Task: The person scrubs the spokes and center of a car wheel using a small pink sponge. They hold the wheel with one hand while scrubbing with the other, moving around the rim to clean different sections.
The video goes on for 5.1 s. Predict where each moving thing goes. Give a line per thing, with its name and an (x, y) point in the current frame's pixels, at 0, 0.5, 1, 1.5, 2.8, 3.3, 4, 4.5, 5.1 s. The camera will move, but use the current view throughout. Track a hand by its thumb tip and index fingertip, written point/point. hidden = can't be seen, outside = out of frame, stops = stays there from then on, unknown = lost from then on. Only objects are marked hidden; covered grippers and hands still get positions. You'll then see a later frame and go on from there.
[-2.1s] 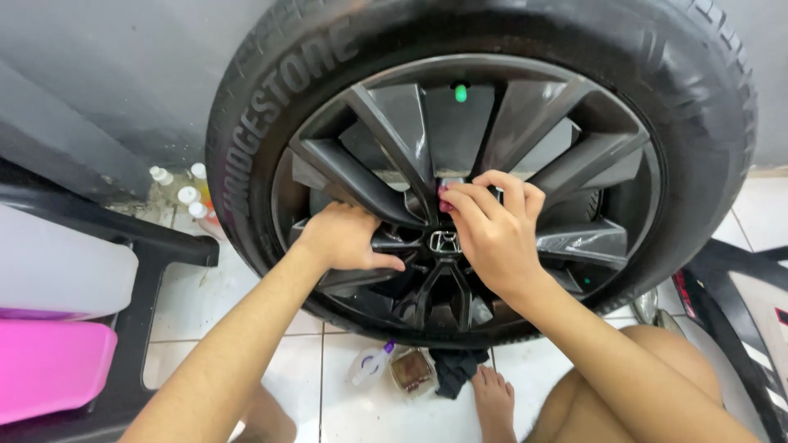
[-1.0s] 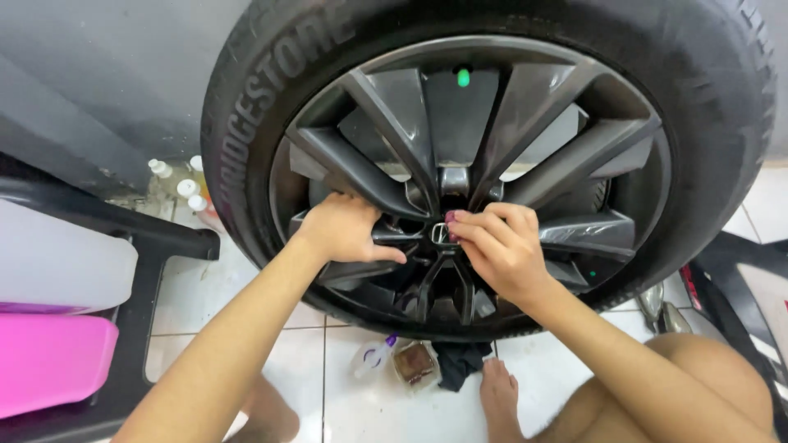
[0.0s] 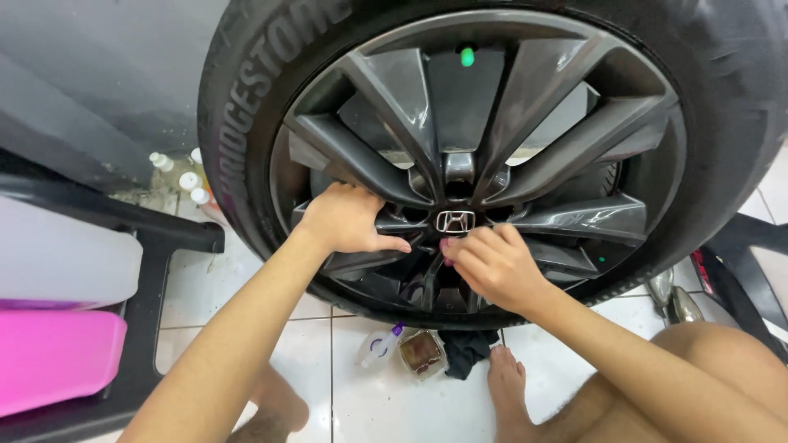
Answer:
small pink sponge: (446, 250) (425, 256) (431, 265) (450, 265) (469, 251) (473, 263) (483, 291) (504, 286) (502, 293)
left hand: (410, 247)/(377, 210) (411, 248)/(380, 206) (406, 249)/(385, 193) (433, 272)/(421, 216) (395, 243)/(379, 206) (408, 245)/(379, 212) (404, 247)/(371, 216) (402, 248)/(372, 215) (397, 247)/(368, 217)
right hand: (448, 256)/(451, 256) (427, 258)/(425, 255) (432, 266)/(425, 261) (441, 263)/(443, 259) (461, 249)/(462, 248) (463, 261)/(469, 259) (471, 285)/(478, 286) (501, 285)/(504, 275) (496, 291)/(501, 281)

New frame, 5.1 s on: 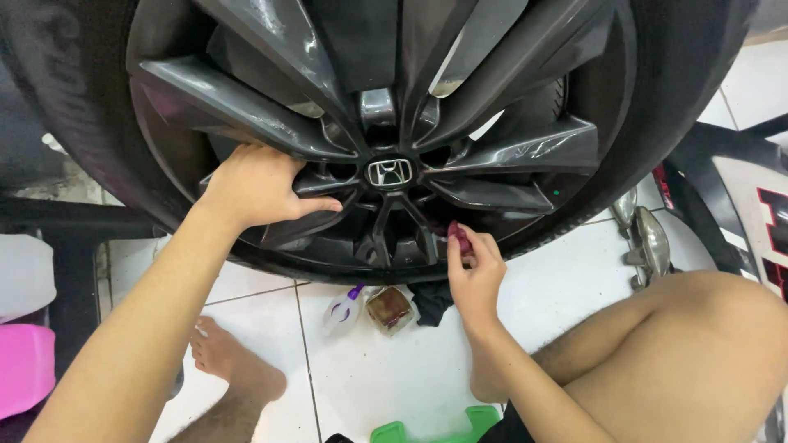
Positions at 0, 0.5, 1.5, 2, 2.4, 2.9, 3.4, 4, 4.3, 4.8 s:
small pink sponge: (459, 239) (442, 253) (398, 250) (383, 246) (393, 237) (387, 201) (378, 189) (311, 217) (292, 242) (290, 248)
left hand: (334, 206)/(300, 175) (336, 206)/(300, 174) (345, 234)/(313, 168) (243, 215)/(232, 162) (247, 222)/(244, 158) (249, 221)/(247, 161) (248, 221)/(247, 160) (245, 182)/(240, 166) (241, 175)/(242, 165) (241, 176)/(245, 166)
right hand: (452, 238)/(457, 226) (433, 259)/(439, 244) (394, 251)/(403, 247) (377, 252)/(383, 238) (386, 238)/(394, 228) (382, 204)/(387, 192) (374, 189)/(374, 174) (318, 225)/(310, 210) (300, 251)/(295, 240) (296, 255)/(291, 245)

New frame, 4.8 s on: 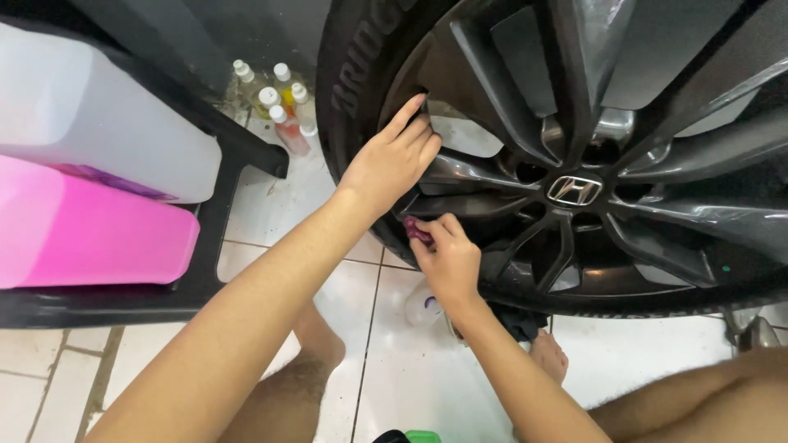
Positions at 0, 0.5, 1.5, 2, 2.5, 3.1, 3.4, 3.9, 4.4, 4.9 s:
small pink sponge: (415, 229) (466, 229) (557, 211) (573, 200) (619, 198) outside (751, 142) outside outside outside
left hand: (414, 149)/(426, 142) (421, 147)/(427, 140) (418, 198)/(424, 142) (438, 199)/(423, 152) (424, 193)/(422, 157) (428, 188)/(426, 155) (427, 192)/(427, 157) (429, 193)/(428, 154) (434, 195)/(431, 155) (435, 198)/(433, 156)
right hand: (417, 237)/(418, 226) (456, 225)/(464, 218) (551, 204)/(562, 200) (568, 199)/(580, 192) (620, 203)/(626, 192) (780, 139)/outside (758, 151)/(772, 123) outside outside outside

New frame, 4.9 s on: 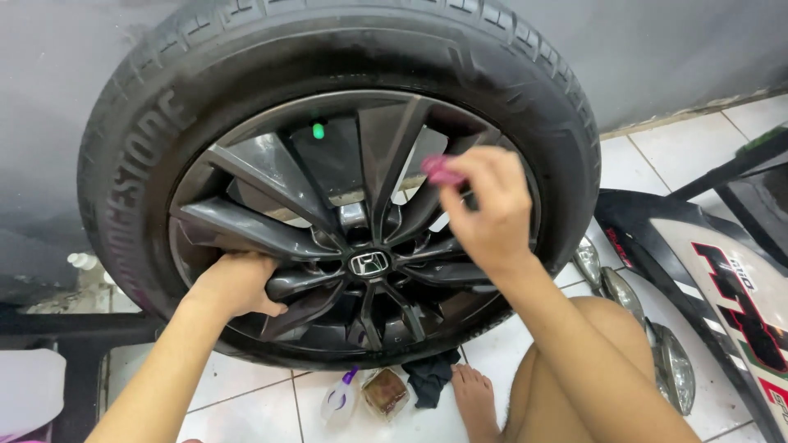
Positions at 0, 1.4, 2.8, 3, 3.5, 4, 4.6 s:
small pink sponge: (441, 171) (397, 226) (373, 220) (373, 230) (372, 226) (375, 218) (362, 176)
left hand: (284, 308)/(274, 271) (283, 307)/(274, 275) outside/(227, 429) outside outside (357, 371)/(325, 350) (299, 300)/(278, 274)
right hand: (444, 172)/(443, 163) (404, 228)/(395, 227) (384, 209)/(375, 205) (387, 223)/(374, 221) (387, 217)/(372, 215) (386, 210)/(378, 205) (371, 163)/(370, 157)

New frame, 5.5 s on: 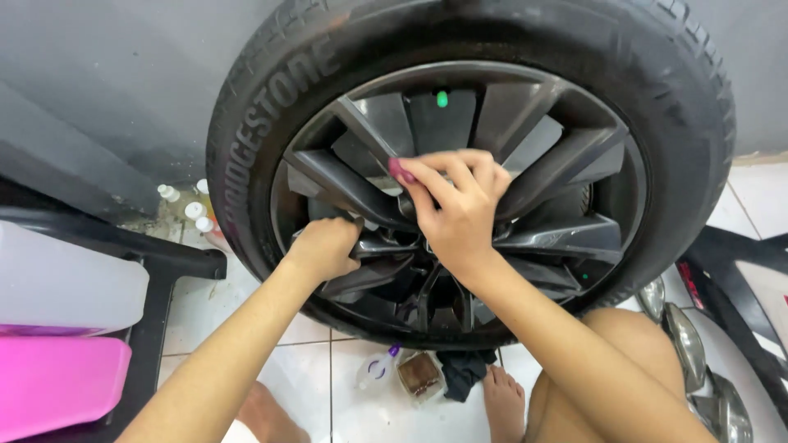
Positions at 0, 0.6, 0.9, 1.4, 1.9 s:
small pink sponge: (400, 170) (377, 128) (412, 155) (427, 216) (433, 243)
left hand: (354, 259)/(348, 241) (355, 255)/(350, 235) (355, 258)/(346, 242) (357, 256)/(352, 231) (359, 253)/(362, 214)
right hand: (405, 166)/(401, 163) (389, 128)/(376, 121) (414, 160)/(412, 158) (426, 212)/(425, 207) (439, 246)/(436, 241)

